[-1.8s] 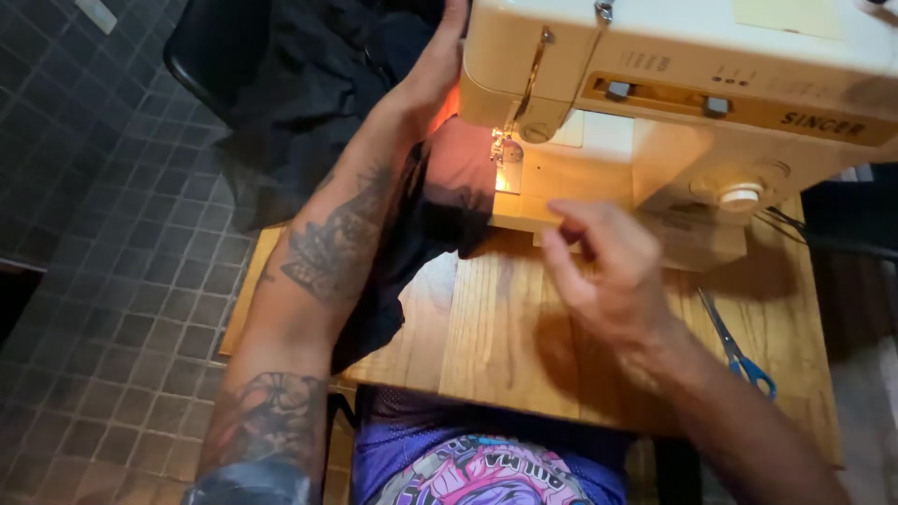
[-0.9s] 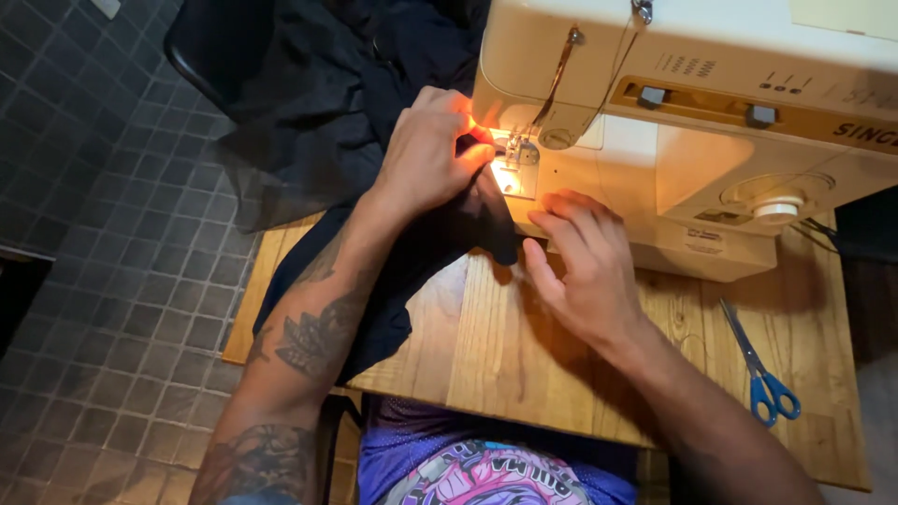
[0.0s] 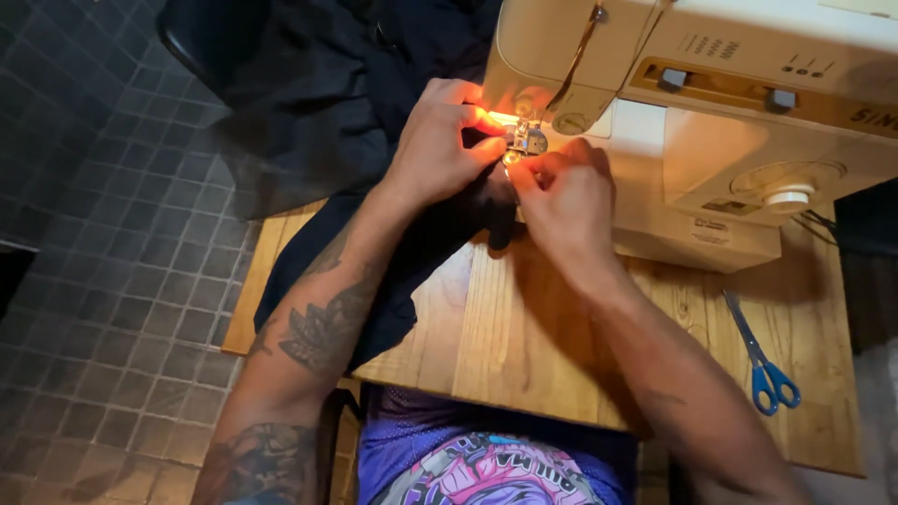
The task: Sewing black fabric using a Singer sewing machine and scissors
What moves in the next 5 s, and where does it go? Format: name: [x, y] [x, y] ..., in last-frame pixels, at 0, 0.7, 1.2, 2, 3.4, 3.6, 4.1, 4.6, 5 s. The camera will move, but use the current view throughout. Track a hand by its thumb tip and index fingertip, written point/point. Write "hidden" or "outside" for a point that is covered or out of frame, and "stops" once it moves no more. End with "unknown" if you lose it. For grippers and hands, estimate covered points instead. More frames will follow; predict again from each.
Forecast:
black fabric garment: [400, 161] [382, 150] [388, 152] [382, 164] [365, 181] [365, 188] [363, 187] [374, 184] [365, 158]
blue-handled scissors: [756, 358] [756, 358] [756, 358] [755, 356] [524, 295] [477, 211] [479, 236] [606, 320] [612, 322]
left hand: [502, 138]/[505, 131] [508, 141]/[507, 130] [507, 141]/[506, 137] [457, 133]/[458, 131] [451, 133]/[451, 145] [456, 142]/[455, 147] [448, 139]/[448, 144] [443, 135]/[440, 145] [479, 142]/[482, 140]
right hand: [520, 169]/[525, 182] [522, 153]/[529, 154] [535, 157]/[544, 158] [775, 380]/[775, 369] [525, 331]/[511, 315] [478, 232]/[466, 227] [477, 279]/[476, 241] [635, 364]/[616, 338] [642, 320]/[648, 295]

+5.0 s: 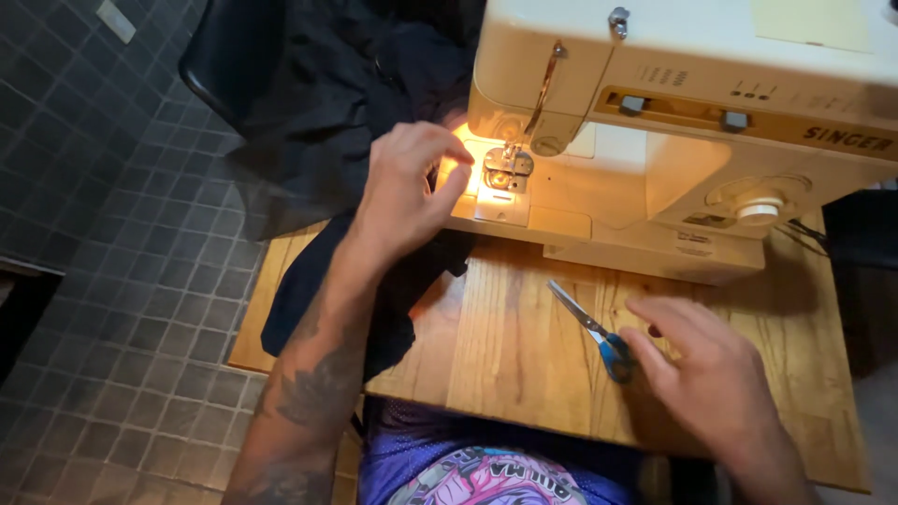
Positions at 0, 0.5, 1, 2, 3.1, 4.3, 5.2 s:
black fabric garment: [358, 182] [384, 200] [381, 209] [394, 200] [396, 240] [410, 256] [408, 263]
left hand: [463, 166]/[465, 163] [416, 195]/[385, 161] [399, 234]/[403, 229] [445, 93]/[411, 82] [375, 157]/[366, 177] [508, 366]/[498, 387] [521, 356]/[501, 382]
right hand: [625, 332]/[631, 307] [595, 353]/[595, 344] [563, 365]/[565, 357] [456, 275]/[463, 281] [526, 392]/[518, 327] [547, 377]/[544, 373] [524, 390]/[529, 383]

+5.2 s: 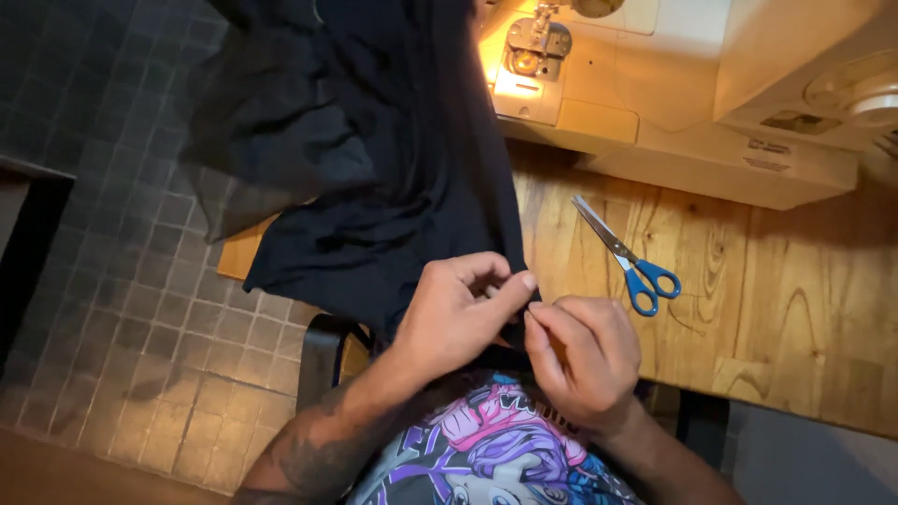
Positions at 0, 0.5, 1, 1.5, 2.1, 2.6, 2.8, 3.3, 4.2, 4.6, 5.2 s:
black fabric garment: [400, 161] [397, 160] [398, 161] [394, 162] [379, 159] [382, 161] [381, 164] [378, 165] [377, 165] [376, 166] [384, 166]
blue-handled scissors: [627, 260] [627, 260] [627, 260] [627, 260] [629, 263] [620, 337] [620, 338] [544, 334] [501, 319] [502, 319] [580, 284]
left hand: [532, 278]/[507, 305] [520, 269]/[519, 301] [532, 308]/[518, 280] [511, 305]/[508, 284] [457, 301]/[446, 306] [462, 307]/[452, 307] [461, 304]/[446, 305] [470, 317]/[455, 318] [489, 319]/[468, 325] [493, 324]/[472, 326] [496, 323]/[484, 331]
right hand: [532, 315]/[538, 309] [532, 323]/[552, 317] [520, 326]/[532, 324] [502, 350]/[525, 339] [643, 302]/[655, 281] [640, 387]/[636, 335] [639, 389]/[633, 341] [579, 369]/[574, 330] [521, 358]/[527, 319] [517, 362]/[529, 319] [564, 338]/[605, 287]

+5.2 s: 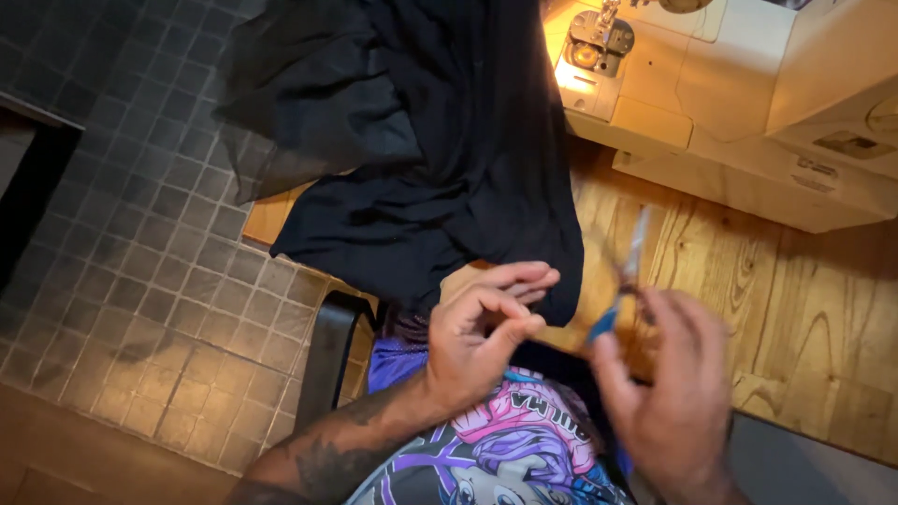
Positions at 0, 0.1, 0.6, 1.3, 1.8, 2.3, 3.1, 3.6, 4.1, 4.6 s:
blue-handled scissors: [626, 285] [664, 278] [694, 282] stops
left hand: [540, 314]/[528, 321] [541, 309]/[526, 310] [598, 297]/[556, 279] [531, 339]/[515, 343] [545, 353]/[528, 361] [547, 357]/[532, 356] [562, 295]/[553, 300] [543, 296]/[525, 306] [513, 295]/[504, 308] [516, 293]/[514, 302]
right hand: [600, 337]/[650, 290] [647, 329]/[687, 288] [702, 359]/[704, 330] [553, 310]/[555, 292] [546, 302]/[547, 288] [573, 304]/[587, 304] [574, 312]/[576, 300] [563, 307]/[566, 309] [529, 307]/[532, 300] [551, 296]/[546, 299]

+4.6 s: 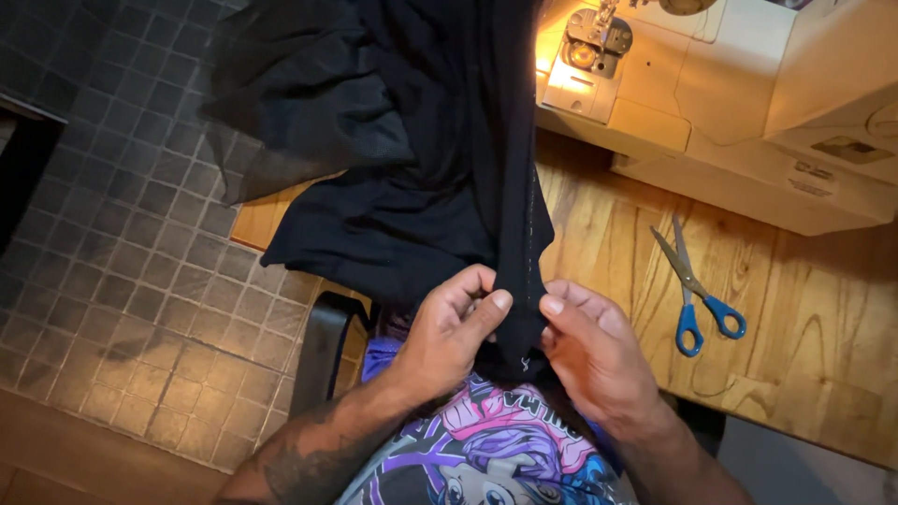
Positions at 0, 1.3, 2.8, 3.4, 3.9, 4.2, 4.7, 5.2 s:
black fabric garment: [421, 151] [423, 151] [435, 145] [438, 144] [436, 148] [426, 148] [420, 156] [432, 204]
left hand: [507, 298]/[506, 307] [553, 302]/[526, 312] [590, 284]/[576, 268] [537, 246]/[552, 244] [541, 226]/[546, 227] [566, 227]/[571, 227] [591, 210]/[603, 211] [591, 201]/[606, 212]
right hand: [543, 301]/[538, 304] [567, 285]/[565, 290] [585, 312]/[614, 307] [534, 337]/[556, 325] [551, 384]/[580, 381] [593, 359]/[601, 343] [569, 363]/[592, 336] [603, 280]/[621, 271]

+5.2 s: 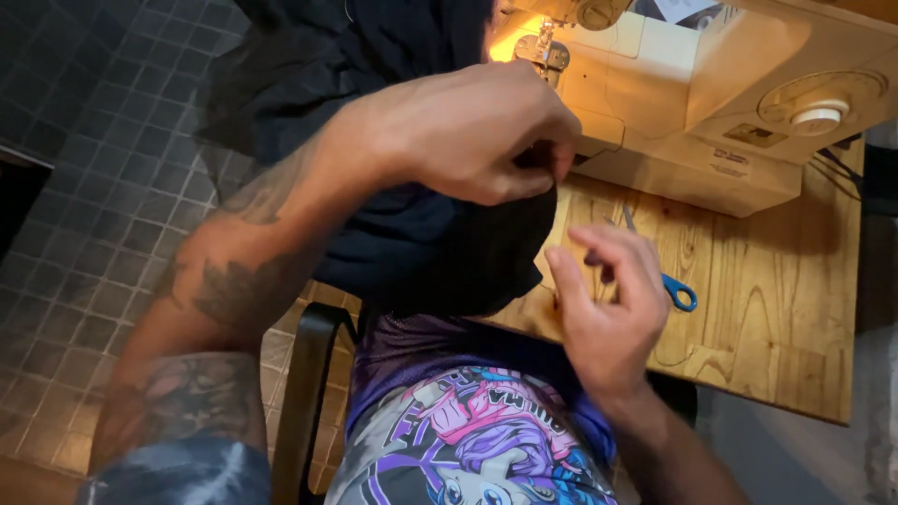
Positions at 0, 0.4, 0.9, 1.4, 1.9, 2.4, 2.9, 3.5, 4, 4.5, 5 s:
black fabric garment: [407, 189] [403, 172] [410, 161] [386, 139] [372, 99] [389, 97] stops
left hand: [537, 172]/[551, 183] [551, 166]/[553, 175] [549, 168]/[551, 174] [494, 196]/[481, 191] [466, 181]/[458, 180] [579, 110]/[580, 89] [594, 246]/[602, 254] [419, 359]/[408, 359] [842, 176]/[811, 198] [832, 296]/[749, 245] outside
right hand: [557, 245]/[570, 235] [580, 208]/[577, 206] [577, 216]/[577, 220] [527, 259]/[525, 244] [581, 64]/[611, 31] [614, 146]/[641, 179] [700, 231]/[702, 236] [602, 297]/[622, 305] [590, 377]/[523, 326] outside outside

